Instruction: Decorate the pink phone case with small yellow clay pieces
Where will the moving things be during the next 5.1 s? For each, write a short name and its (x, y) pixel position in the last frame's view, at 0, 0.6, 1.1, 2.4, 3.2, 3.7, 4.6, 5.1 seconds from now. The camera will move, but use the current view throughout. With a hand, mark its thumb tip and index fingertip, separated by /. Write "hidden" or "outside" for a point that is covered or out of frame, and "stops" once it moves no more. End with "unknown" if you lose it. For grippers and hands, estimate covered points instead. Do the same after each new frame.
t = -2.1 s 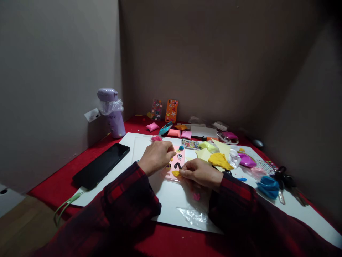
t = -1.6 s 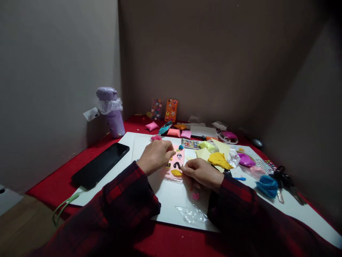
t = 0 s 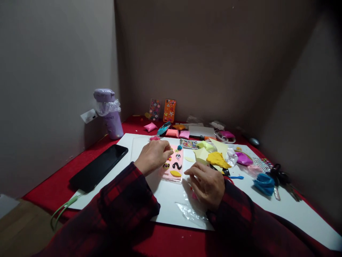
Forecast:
small yellow leaf-shaped clay piece: (176, 173) (176, 173) (178, 174) (187, 159) (195, 162) (208, 162) (204, 164) (203, 164)
small red-handled scissors: (225, 177) (225, 177) (225, 177) (218, 178) (218, 166) (221, 178) (216, 182) (216, 181)
left hand: (172, 151)/(170, 154) (169, 159)/(173, 161) (176, 170)/(178, 170) (191, 162)/(190, 161) (200, 166)/(195, 164) (211, 162)/(208, 159) (207, 164)/(204, 163) (205, 164)/(203, 162)
right hand: (193, 178)/(186, 176) (189, 181)/(184, 178) (190, 178)/(185, 178) (228, 177)/(225, 179) (227, 175)/(219, 167) (216, 185)/(215, 172) (211, 190)/(211, 182) (212, 190)/(211, 182)

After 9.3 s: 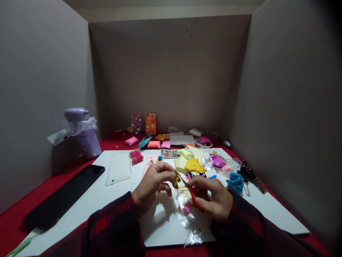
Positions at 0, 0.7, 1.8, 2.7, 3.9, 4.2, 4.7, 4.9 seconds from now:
small yellow leaf-shaped clay piece: (176, 180) (175, 179) (176, 180) (176, 183) (184, 190) (187, 192) (188, 184) (186, 182)
small red-handled scissors: (190, 189) (190, 189) (191, 188) (190, 190) (197, 181) (196, 181) (201, 176) (202, 175)
left hand: (178, 175)/(174, 174) (177, 174)/(175, 174) (178, 176)/(175, 176) (179, 179)/(176, 177) (186, 188)/(187, 180) (190, 191)/(189, 183) (187, 179)/(186, 182) (188, 184)/(184, 188)
right hand: (192, 201)/(189, 194) (192, 200)/(189, 194) (193, 198)/(190, 192) (191, 202)/(189, 195) (190, 190)/(191, 178) (189, 190)/(190, 180) (193, 181)/(196, 174) (194, 181)/(196, 173)

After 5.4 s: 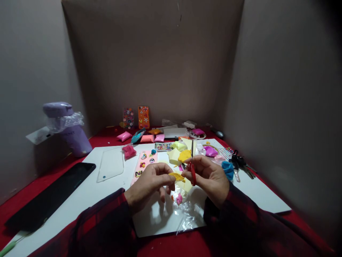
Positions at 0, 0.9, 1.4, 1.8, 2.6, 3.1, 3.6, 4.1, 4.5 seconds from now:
small yellow leaf-shaped clay piece: (177, 177) (178, 182) (179, 178) (165, 162) stops
small red-handled scissors: (192, 166) (188, 171) (189, 170) (183, 182) (180, 184) stops
left hand: (177, 177)/(174, 181) (179, 184)/(177, 185) (181, 181)/(179, 186) (168, 163)/(165, 170) (168, 162)/(168, 166) stops
right hand: (184, 173)/(187, 165) (179, 181)/(182, 170) (182, 176)/(184, 168) (175, 193)/(178, 179) (174, 196)/(176, 185) stops

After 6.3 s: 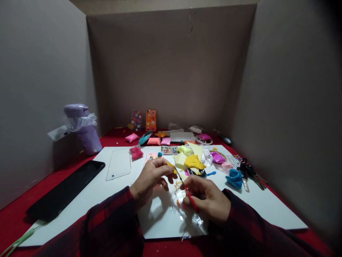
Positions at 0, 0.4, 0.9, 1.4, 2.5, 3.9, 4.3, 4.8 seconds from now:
small yellow leaf-shaped clay piece: (172, 168) (172, 168) (173, 169) (173, 170) (174, 176) stops
left hand: (176, 169)/(172, 172) (175, 167)/(172, 171) (176, 170)/(173, 174) (175, 171)/(174, 174) (177, 176)/(175, 180) (176, 171)/(174, 173) stops

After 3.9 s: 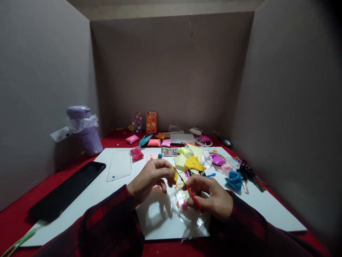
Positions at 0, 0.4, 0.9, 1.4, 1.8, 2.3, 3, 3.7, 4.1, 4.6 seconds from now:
right hand: (185, 202)/(187, 192) (185, 205)/(186, 194) (185, 205)/(186, 193) (184, 205)/(188, 193) (183, 195)/(188, 186) (183, 197)/(186, 187) (184, 201)/(185, 190) stops

